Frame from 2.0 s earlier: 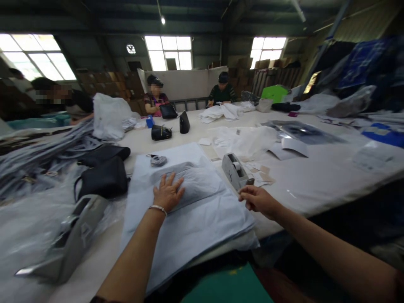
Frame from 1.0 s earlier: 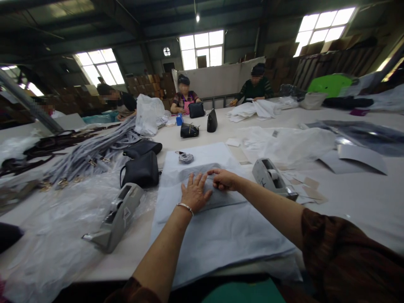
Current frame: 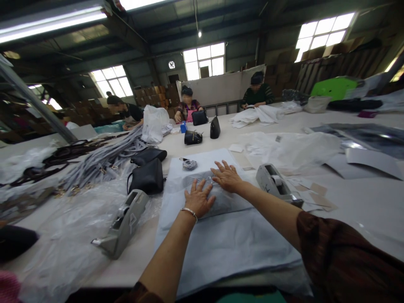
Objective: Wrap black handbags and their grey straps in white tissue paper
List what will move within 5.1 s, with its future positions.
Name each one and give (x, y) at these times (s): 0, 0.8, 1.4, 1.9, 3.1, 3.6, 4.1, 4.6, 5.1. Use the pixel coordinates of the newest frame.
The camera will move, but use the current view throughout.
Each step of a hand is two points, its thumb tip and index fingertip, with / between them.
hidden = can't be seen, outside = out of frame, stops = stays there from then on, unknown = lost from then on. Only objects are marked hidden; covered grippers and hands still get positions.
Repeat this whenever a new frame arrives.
handbag wrapped in white tissue: (212, 194) (208, 197) (206, 189) (208, 190) (204, 195) stops
left hand: (214, 198)/(212, 185) (205, 199)/(199, 185) (203, 197)/(197, 184) (201, 199)/(201, 187) (203, 200)/(190, 182) (203, 201)/(195, 187) (204, 201)/(197, 189) stops
right hand: (212, 180)/(211, 171) (208, 195)/(206, 182) (300, 184)/(296, 187) unknown

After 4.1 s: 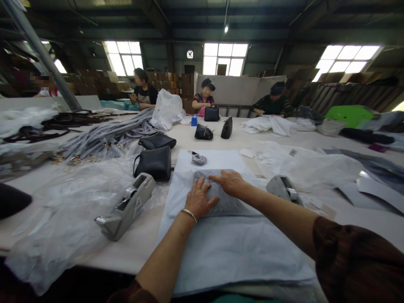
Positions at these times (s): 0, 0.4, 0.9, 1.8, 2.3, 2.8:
left hand: (216, 199)/(210, 185) (216, 199)/(210, 186) (216, 199)/(210, 186) (214, 195)/(210, 184) (211, 185)/(202, 173) (200, 181)/(194, 172)
right hand: (219, 182)/(209, 177) (215, 173)/(213, 163) (208, 173)/(209, 168) (211, 189)/(211, 174) (229, 180)/(234, 169) (234, 177)/(230, 172)

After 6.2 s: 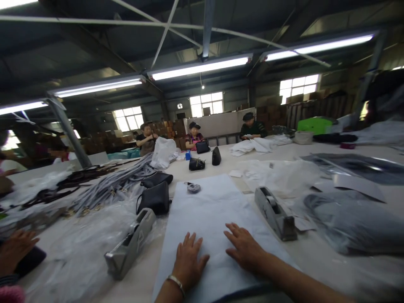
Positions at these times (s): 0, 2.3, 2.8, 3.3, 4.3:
black handbag with gold zipper: (216, 156) (212, 156) (208, 154) (202, 183) (213, 214)
right hand: (228, 252)/(224, 235) (210, 151)/(214, 153) (214, 150)/(215, 151) (211, 170)/(214, 173) (231, 210)/(229, 205)

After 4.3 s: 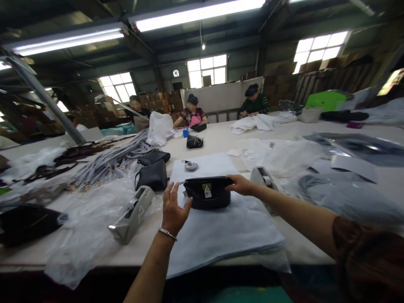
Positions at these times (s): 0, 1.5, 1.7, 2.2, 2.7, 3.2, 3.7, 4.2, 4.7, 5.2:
black handbag with gold zipper: (208, 193) (206, 181) (207, 183) (208, 191) (204, 186) (207, 188) (206, 191) (206, 193) (207, 192) (203, 195)
small white protective sheet: (235, 152) (234, 151) (232, 142) (223, 174) (211, 195) (212, 197) (208, 195) (208, 194) (210, 191) (206, 196)
left hand: (190, 198)/(179, 184) (195, 187)/(197, 179) (194, 186)/(196, 175) (198, 190)/(199, 174) (209, 194)/(208, 185) (203, 201)/(204, 201) (200, 197)/(201, 198) (199, 196)/(200, 197) (198, 193)/(198, 194) (193, 200)/(203, 206)
right hand: (226, 189)/(224, 185) (229, 151)/(231, 150) (233, 142)/(235, 143) (233, 168)/(232, 168) (218, 191)/(214, 191) (219, 195)/(216, 188) (209, 195)/(201, 171) (207, 197)/(204, 181) (204, 195)/(204, 181) (205, 196)/(204, 185)

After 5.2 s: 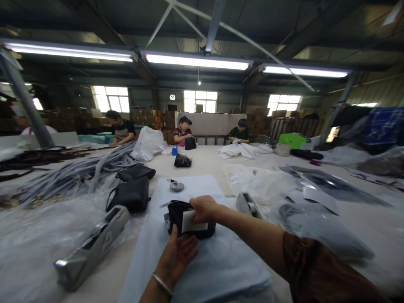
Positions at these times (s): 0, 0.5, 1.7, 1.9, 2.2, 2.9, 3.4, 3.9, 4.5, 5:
black handbag with gold zipper: (191, 220) (185, 197) (192, 213) (193, 213) (193, 213) (193, 214) (193, 213) (190, 211) stops
coiled grey strap: (176, 186) (176, 186) (176, 186) (176, 186) (176, 186) (176, 186) (176, 186) (175, 186) (158, 168) (148, 175)
small white protective sheet: (193, 221) (190, 203) hidden hidden hidden hidden hidden hidden hidden hidden
large white tissue paper sheet: (202, 248) (202, 248) (202, 248) (202, 248) (202, 248) (202, 248) (202, 248) (202, 248) (202, 248) (180, 197)
left hand: (179, 225)/(189, 233) (168, 251)/(167, 245) (172, 224)/(171, 221) (183, 216)/(181, 211) (186, 208)/(181, 198) (189, 216)/(180, 204) (195, 208)/(193, 197) (194, 208)/(191, 198) (194, 210)/(191, 198) (195, 211)/(191, 199)
right hand: (193, 220)/(193, 208) (192, 201)/(193, 191) (197, 244)/(193, 226) (201, 233)/(196, 221) (202, 212)/(203, 200) (191, 206)/(191, 196) (199, 197)/(192, 197) (174, 191)/(175, 187) (154, 172)/(156, 172) (173, 185)/(175, 183)

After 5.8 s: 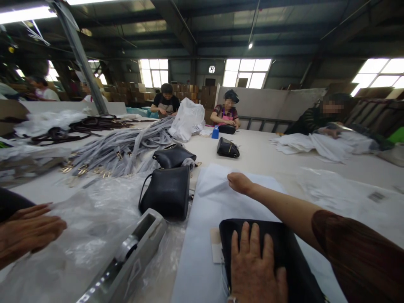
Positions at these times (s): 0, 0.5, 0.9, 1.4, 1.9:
black handbag with gold zipper: (268, 258) (268, 258) (258, 255) stops
large white tissue paper sheet: (235, 206) (233, 207) (228, 210) stops
left hand: (280, 270)/(272, 235) (278, 269)/(271, 235) (275, 271)/(272, 231) (273, 271)/(271, 231) (270, 271)/(272, 233)
right hand: (230, 181)/(230, 182) (219, 175)/(219, 174) (207, 180)/(209, 177) stops

